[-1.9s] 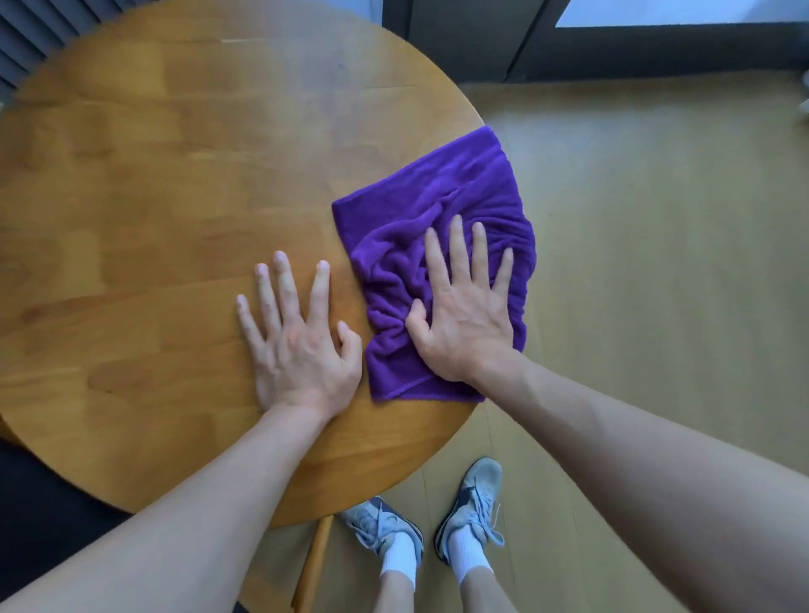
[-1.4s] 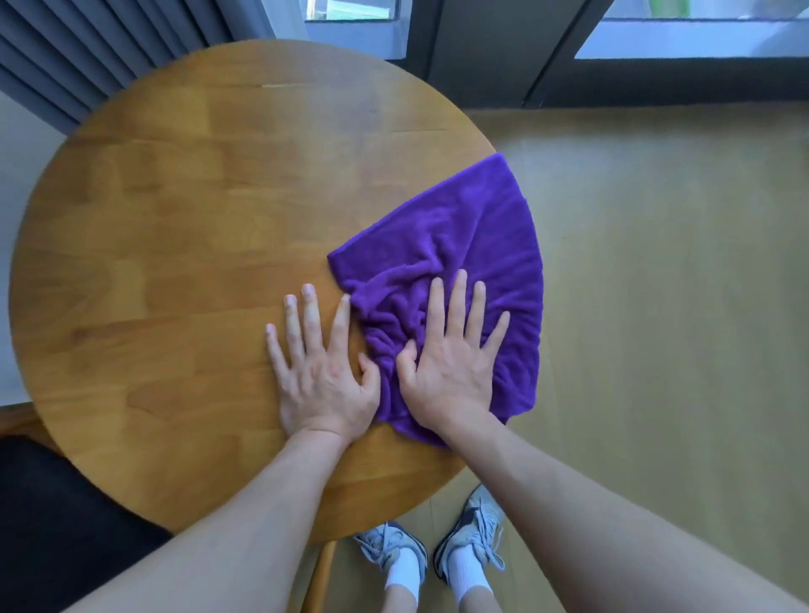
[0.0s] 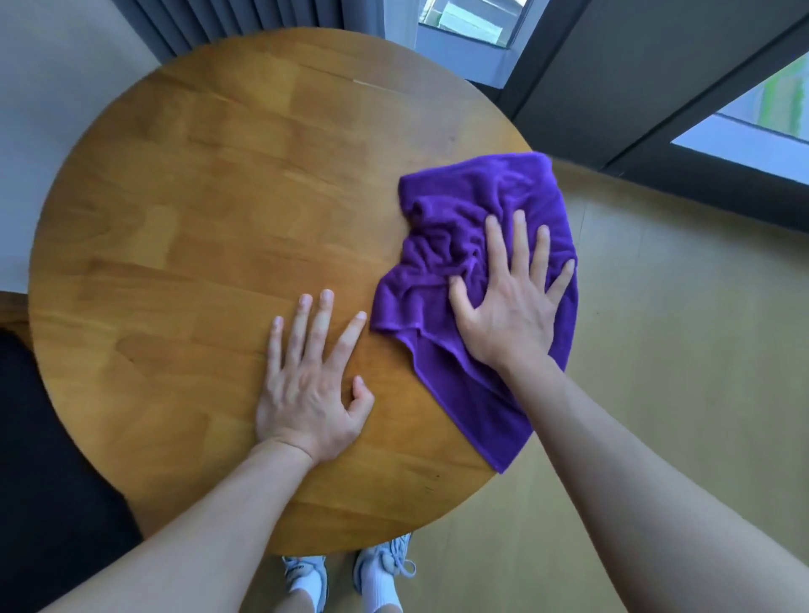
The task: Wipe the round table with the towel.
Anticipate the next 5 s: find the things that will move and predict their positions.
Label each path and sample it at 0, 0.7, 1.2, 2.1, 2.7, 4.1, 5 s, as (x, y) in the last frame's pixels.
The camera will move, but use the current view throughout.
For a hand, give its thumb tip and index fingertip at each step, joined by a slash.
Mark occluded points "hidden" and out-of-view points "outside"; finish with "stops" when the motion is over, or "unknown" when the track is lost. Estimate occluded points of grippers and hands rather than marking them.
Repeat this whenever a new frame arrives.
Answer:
purple towel: (480, 288) (487, 274) (485, 269) (485, 273) (479, 247) (464, 210) (439, 163)
left hand: (355, 379)/(357, 308) (354, 379)/(354, 307) (356, 378)/(354, 305) (357, 379)/(354, 306) (356, 380)/(353, 307) (351, 345)/(339, 268) (349, 341)/(338, 269)
right hand: (457, 279)/(496, 222) (481, 260)/(517, 210) (471, 281)/(477, 225) (465, 260)/(502, 211) (467, 217)/(510, 165) (438, 226)/(452, 155) (427, 146)/(424, 84)

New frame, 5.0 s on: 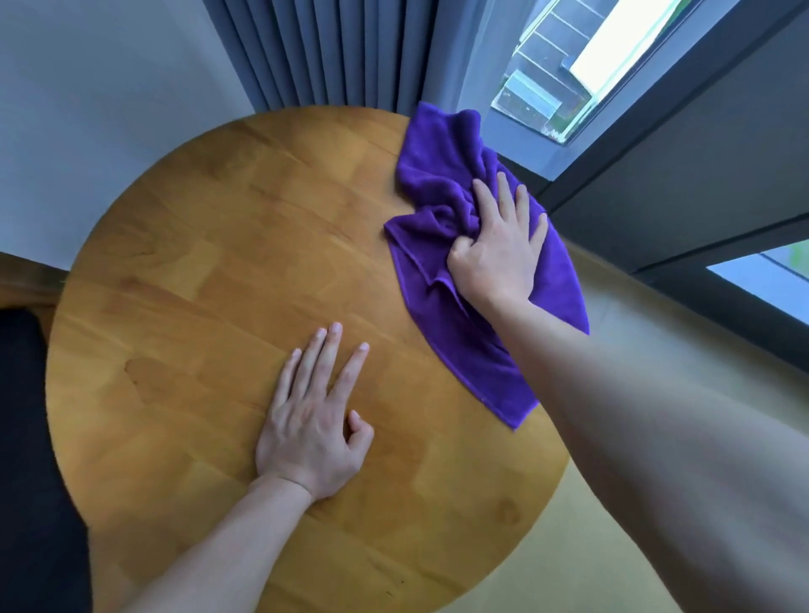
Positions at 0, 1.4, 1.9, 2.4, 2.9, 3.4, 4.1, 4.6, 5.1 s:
purple towel: (478, 259) (469, 285) (459, 253) (471, 317) (468, 309) (393, 309) (384, 283) (387, 197) (415, 231)
left hand: (350, 415)/(357, 340) (351, 420)/(358, 344) (353, 418)/(362, 340) (352, 420)/(352, 375) (283, 343)/(262, 278) (274, 342)/(252, 289) (267, 344)/(253, 292) (269, 337)/(259, 276) (269, 338)/(260, 278)
right hand: (470, 243)/(481, 185) (433, 293)/(457, 228) (425, 231)/(451, 172) (416, 327)/(432, 256) (411, 306)/(425, 237) (338, 374)/(322, 300) (352, 341)/(334, 277) (331, 218)/(318, 141) (388, 253)/(365, 190)

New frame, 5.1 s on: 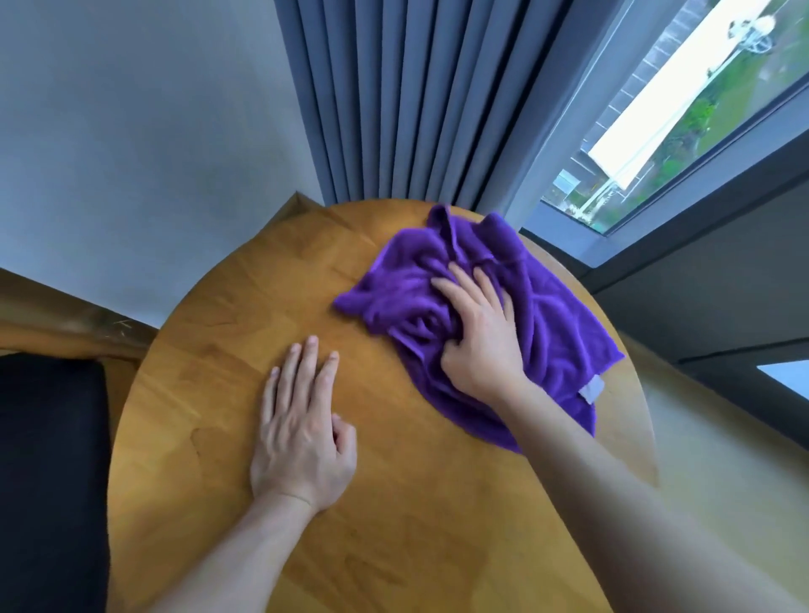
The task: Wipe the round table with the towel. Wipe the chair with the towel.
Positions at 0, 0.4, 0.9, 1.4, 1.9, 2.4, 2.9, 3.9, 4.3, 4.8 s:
purple towel: (483, 322) (396, 326) (452, 326) (437, 348) (372, 313) (348, 400) (350, 553) outside outside outside
left hand: (333, 419)/(329, 356) (333, 425)/(325, 385) (337, 423)/(331, 353) (245, 419)/(243, 356) (236, 417)/(242, 357) (231, 419)/(236, 372) (230, 506)/(246, 470) outside outside outside
right hand: (455, 342)/(437, 279) (364, 384)/(334, 322) (415, 351)/(411, 284) (384, 375)/(391, 306) (322, 316)/(333, 257) (280, 452)/(286, 379) (265, 597)/(267, 533) outside outside outside

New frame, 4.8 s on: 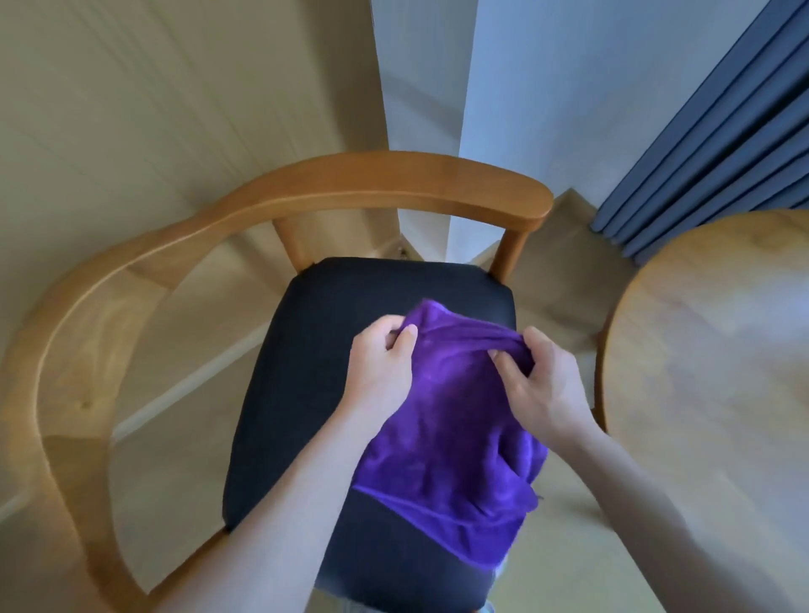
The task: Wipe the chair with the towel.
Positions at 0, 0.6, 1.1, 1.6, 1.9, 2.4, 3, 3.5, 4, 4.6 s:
purple towel: (453, 430) (456, 359) (465, 364) (471, 328) (477, 356) (485, 345) (484, 362) (499, 357) (498, 336) (488, 331)
left hand: (410, 325)/(422, 332) (392, 334)/(399, 267) (402, 314)/(406, 267) stops
right hand: (496, 349)/(514, 368) (419, 326)/(434, 285) (447, 331)/(459, 291) (437, 280)/(456, 249) (474, 329)/(492, 289) (466, 295)/(487, 276) (461, 366)/(484, 309) (483, 331)/(511, 300) (472, 310)/(505, 284) (431, 337)/(454, 288)

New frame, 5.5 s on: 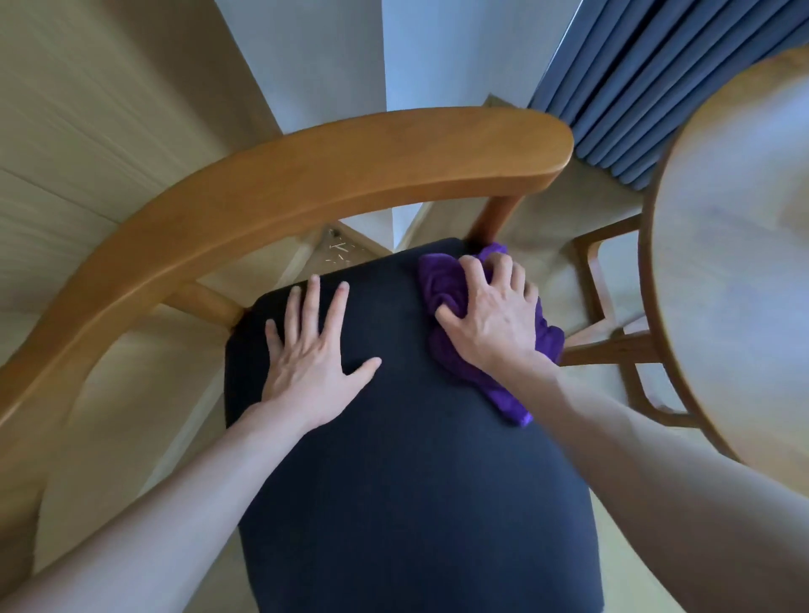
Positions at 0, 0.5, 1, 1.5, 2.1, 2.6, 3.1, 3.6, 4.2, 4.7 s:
purple towel: (489, 329) (479, 314) (457, 323) (466, 351) (454, 346) (445, 363) (439, 373) (399, 351) (450, 347) (467, 366)
left hand: (378, 358)/(340, 282) (376, 374)/(333, 304) (377, 375)/(335, 304) (376, 376)/(336, 304) (374, 376)/(336, 303) (370, 378)/(335, 304) (354, 384)/(334, 305) (360, 385)/(337, 310) (376, 373)/(334, 302) (376, 375)/(336, 302)
right hand: (445, 304)/(466, 269) (444, 248)/(466, 240) (421, 251)/(452, 237) (387, 391)/(380, 339) (375, 374)/(379, 325) (368, 386)/(368, 331) (358, 408)/(364, 363) (370, 306)/(401, 248) (431, 311)/(448, 272) (433, 353)/(419, 297)

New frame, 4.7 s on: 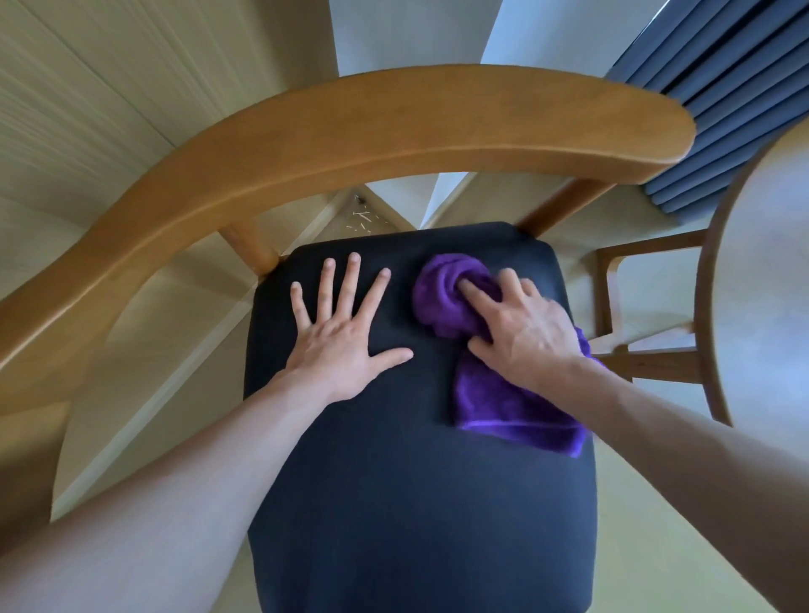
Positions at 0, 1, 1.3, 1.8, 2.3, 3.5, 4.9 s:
purple towel: (503, 354) (450, 321) (450, 318) (457, 329) (462, 331) (423, 403) (475, 401)
left hand: (411, 347)/(380, 266) (338, 378)/(338, 274) (357, 427)/(323, 275) (351, 434)/(327, 277) stops
right hand: (469, 335)/(465, 276) (416, 291)/(419, 236) (380, 311)/(402, 256) (406, 320)/(427, 271) (405, 337)/(430, 296) (366, 434)/(358, 378) (456, 394)/(461, 339)

